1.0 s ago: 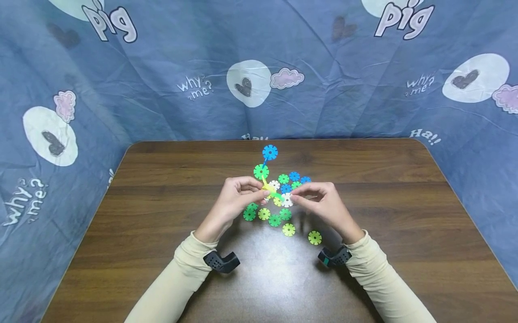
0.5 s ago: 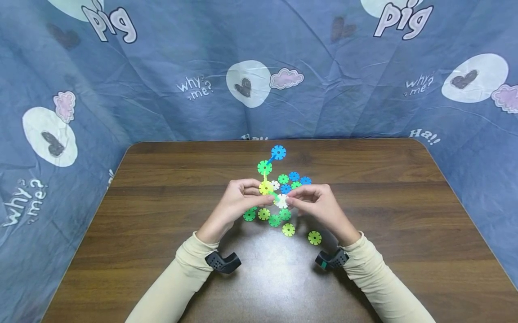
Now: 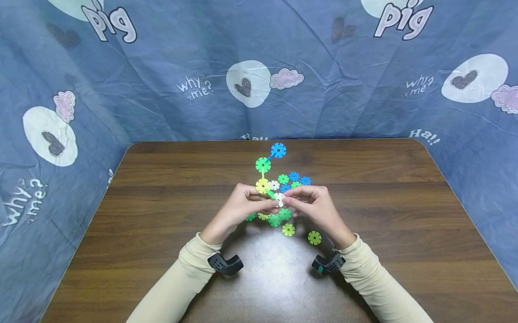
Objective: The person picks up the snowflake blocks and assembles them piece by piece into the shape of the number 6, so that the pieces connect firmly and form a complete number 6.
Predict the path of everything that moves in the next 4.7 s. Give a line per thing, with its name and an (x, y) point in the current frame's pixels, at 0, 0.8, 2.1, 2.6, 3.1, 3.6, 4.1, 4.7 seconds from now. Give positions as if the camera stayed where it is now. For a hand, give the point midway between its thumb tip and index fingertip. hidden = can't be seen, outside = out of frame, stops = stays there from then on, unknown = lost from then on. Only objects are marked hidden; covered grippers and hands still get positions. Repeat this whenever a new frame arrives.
multicolored snowflake block chain: (262, 186) (255, 178) (257, 179) (259, 180) stops
white snowflake block: (279, 200) (273, 190) (274, 191) (275, 194) (277, 195) stops
yellow snowflake block: (289, 230) (288, 230) (287, 196) (288, 194) (289, 196) (287, 199) (286, 200) (289, 197)
left hand: (271, 202) (264, 193) (264, 193) (266, 196) (267, 198) stops
right hand: (276, 199) (278, 231) (282, 198) (284, 196) (282, 198) (281, 200) (281, 202) (289, 212)

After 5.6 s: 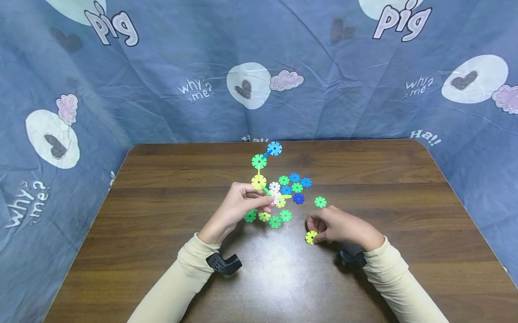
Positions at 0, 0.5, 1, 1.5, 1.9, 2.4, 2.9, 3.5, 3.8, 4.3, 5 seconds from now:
multicolored snowflake block chain: (259, 182) (259, 181) (260, 182) (258, 181) (256, 180) (256, 177) (254, 168) (236, 173) (237, 165) (238, 161) (247, 158)
white snowflake block: (275, 197) (275, 197) (276, 198) (273, 197) (272, 193) (274, 189) (267, 185) (252, 187) (250, 181) stops
yellow snowflake block: (286, 196) (285, 196) (285, 197) (283, 198) (282, 194) (282, 192) (277, 187) (262, 188) stops
yellow snowflake block: (312, 237) (302, 199) (296, 197) (294, 199) (292, 196) (291, 193) (288, 189) (273, 188) stops
green snowflake block: (286, 216) (286, 216) (286, 216) (286, 216) (286, 216) (286, 216) (286, 216) (286, 216) (286, 216) (285, 216) (286, 189)
left hand: (265, 199) (265, 198) (266, 199) (265, 198) (264, 195) stops
right hand: (306, 235) (297, 198) (291, 194) (288, 195) (287, 191) (287, 190) (283, 188) (269, 187) (272, 198) (277, 216) (281, 190)

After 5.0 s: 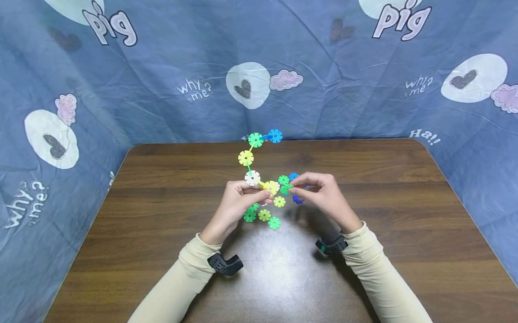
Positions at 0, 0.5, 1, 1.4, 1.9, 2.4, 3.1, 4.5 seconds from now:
right hand: (280, 190) (280, 192) (278, 193) (277, 194) (276, 195) (274, 195) (274, 192) (269, 223)

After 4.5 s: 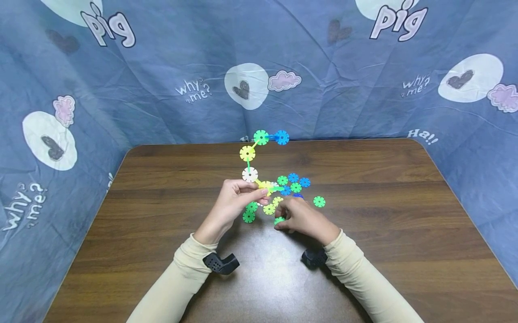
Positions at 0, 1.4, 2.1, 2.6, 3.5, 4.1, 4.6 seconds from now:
multicolored snowflake block chain: (248, 153) (247, 154) (246, 155) (260, 144) (255, 142) stops
white snowflake block: (249, 175) (250, 175) (249, 175) (254, 164) (246, 161) stops
yellow snowflake block: (259, 184) (259, 184) (257, 183) (259, 174) (250, 171) stops
yellow snowflake block: (266, 188) (265, 189) (264, 189) (263, 183) (253, 180) stops
green snowflake block: (278, 189) (275, 189) (273, 189) (273, 185) (264, 186) stops
green snowflake block: (278, 221) (286, 189) (284, 190) (283, 188) (273, 189) stops
right hand: (268, 224) (280, 187) (277, 188) (278, 189) (273, 192) (301, 198) (309, 202)

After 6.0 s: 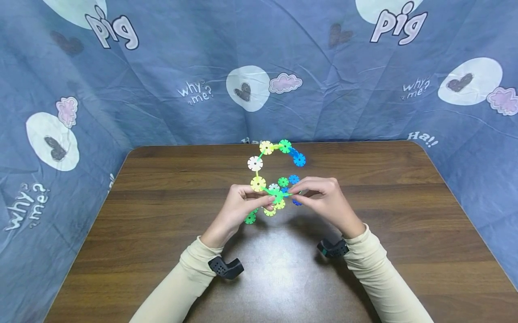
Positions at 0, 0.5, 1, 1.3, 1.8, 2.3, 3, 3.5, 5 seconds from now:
blue snowflake block: hidden hidden hidden hidden hidden (304, 184) (305, 191) (297, 192) (292, 193)
right hand: (283, 197) (282, 197) (277, 197) (277, 196) (286, 187) (296, 182) (298, 188) (290, 188) (286, 192)

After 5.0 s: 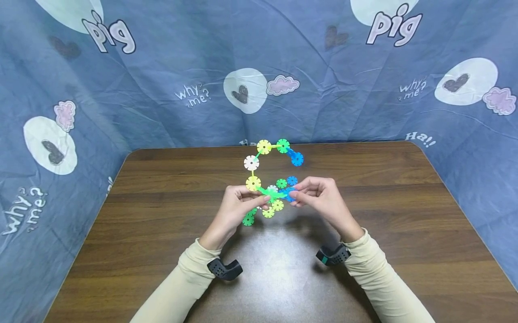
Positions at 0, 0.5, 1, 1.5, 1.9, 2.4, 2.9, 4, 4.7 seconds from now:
multicolored snowflake block chain: (264, 147) (266, 140) (269, 138) (266, 137) (264, 137) (264, 138) (266, 138) (284, 147) (282, 149)
white snowflake block: (251, 163) (251, 153) (252, 147) (248, 143) (246, 144) (246, 144) (249, 143) (265, 148) (263, 148)
yellow snowflake block: (253, 173) (250, 164) (248, 156) (243, 153) (241, 154) (241, 153) (244, 152) (258, 155) (256, 155)
yellow snowflake block: (253, 183) (250, 174) (245, 166) (239, 162) (237, 163) (237, 163) (240, 161) (251, 162) (249, 162)
green snowflake block: (262, 190) (258, 183) (250, 176) (244, 173) (241, 173) (241, 173) (244, 171) (252, 172) (249, 172)
green snowflake block: (271, 196) (265, 189) (256, 183) (248, 181) (246, 182) (246, 182) (247, 180) stops
green snowflake block: (280, 196) (274, 190) (265, 187) (258, 186) (256, 186) (256, 186) (258, 185) (262, 189) (259, 189)
blue snowflake block: (290, 195) (285, 191) (275, 189) (267, 189) (266, 188) (266, 188) (268, 187) (271, 193) (267, 195)
yellow snowflake block: (278, 205) (278, 205) (278, 205) (278, 205) (278, 205) (277, 208) (281, 199) (281, 194) (277, 196)
right hand: (284, 193) (280, 191) (271, 190) (264, 194) (267, 203) (268, 207) (275, 198) (276, 194) (272, 195)

